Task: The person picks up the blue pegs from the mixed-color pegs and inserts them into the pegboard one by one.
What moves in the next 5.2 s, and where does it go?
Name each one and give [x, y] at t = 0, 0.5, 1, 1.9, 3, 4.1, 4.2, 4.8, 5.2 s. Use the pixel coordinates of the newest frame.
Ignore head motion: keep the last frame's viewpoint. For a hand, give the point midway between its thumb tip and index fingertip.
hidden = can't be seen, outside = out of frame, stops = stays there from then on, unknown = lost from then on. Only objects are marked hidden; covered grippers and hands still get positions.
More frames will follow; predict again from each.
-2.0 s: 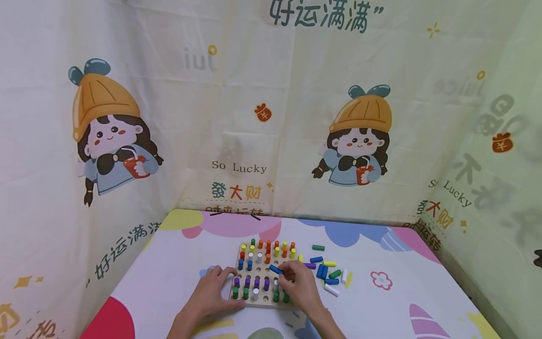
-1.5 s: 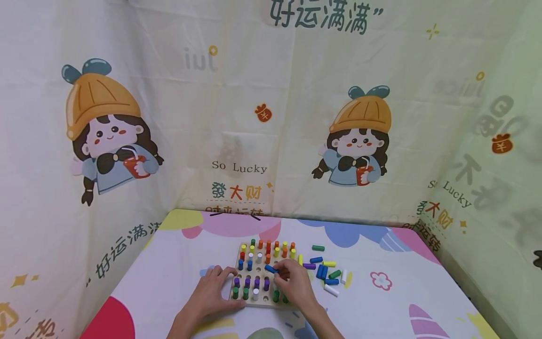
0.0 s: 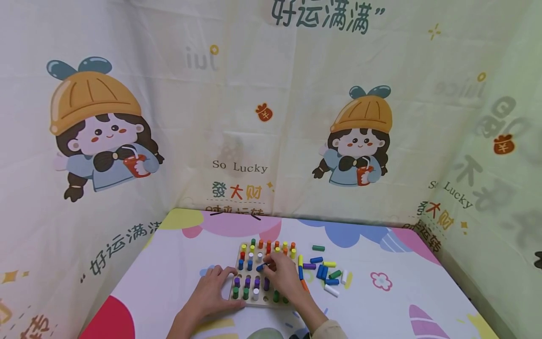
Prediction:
right hand: [261, 268] [258, 266] [259, 268] [272, 276] [296, 272] [301, 280] stops

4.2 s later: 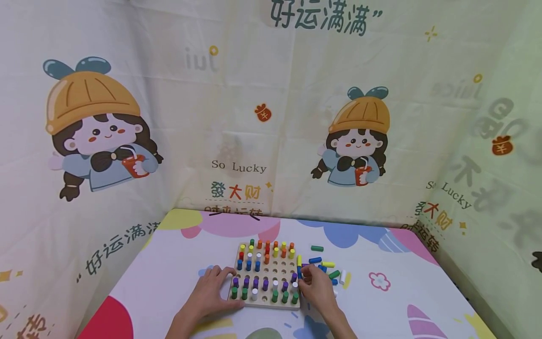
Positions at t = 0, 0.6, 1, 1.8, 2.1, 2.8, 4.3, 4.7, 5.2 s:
blue wooden peg: [300, 272] [300, 270] [300, 270] [302, 268] [300, 265] [292, 261] [271, 266] [268, 268] [267, 266]
right hand: [299, 280] [302, 279] [301, 278] [303, 275] [301, 272] [293, 268] [272, 271] [270, 272] [267, 266]

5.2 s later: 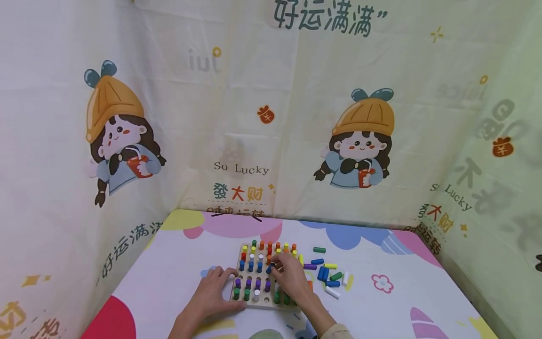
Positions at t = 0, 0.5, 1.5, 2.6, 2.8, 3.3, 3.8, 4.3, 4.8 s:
right hand: [269, 268] [271, 267] [284, 278] [303, 282] [307, 282] [317, 284] [327, 287] [333, 287] [336, 287]

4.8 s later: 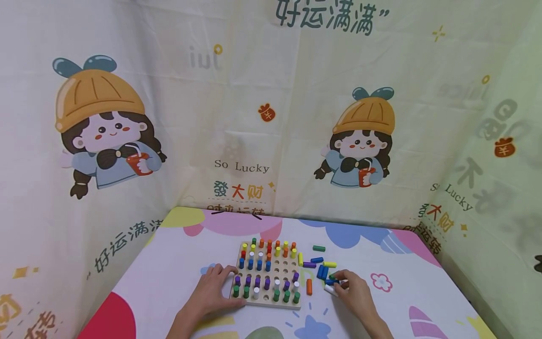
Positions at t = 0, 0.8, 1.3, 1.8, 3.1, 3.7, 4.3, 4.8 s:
blue wooden peg: [332, 282] [331, 283] [329, 283] [327, 280] [306, 272] [300, 267] [294, 264] [289, 264]
right hand: [336, 286] [334, 288] [334, 290] [331, 287] [308, 279] [301, 273] [296, 271] [292, 270]

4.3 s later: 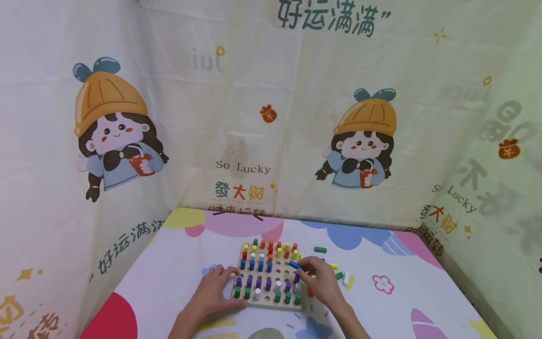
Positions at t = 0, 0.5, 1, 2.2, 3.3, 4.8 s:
blue wooden peg: [295, 266] [290, 265] [286, 265] [280, 269] stops
right hand: [297, 272] [293, 271] [291, 271] [282, 271] [284, 273] [311, 273]

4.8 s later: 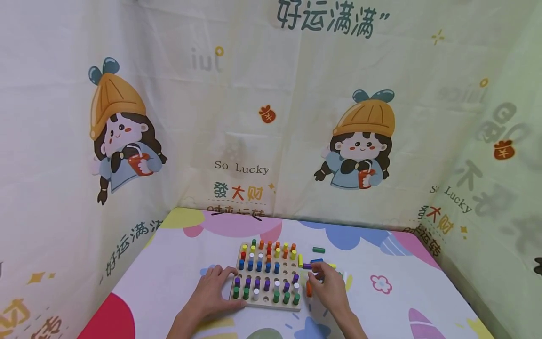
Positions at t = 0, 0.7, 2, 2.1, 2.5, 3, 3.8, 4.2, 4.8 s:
blue wooden peg: hidden [324, 272] [324, 272] [324, 271] [324, 270] [321, 268] [311, 268] [306, 267] [299, 266]
right hand: [310, 274] [322, 277] [327, 281] [328, 281] [328, 279] [325, 277] [313, 276] [308, 274] [302, 273]

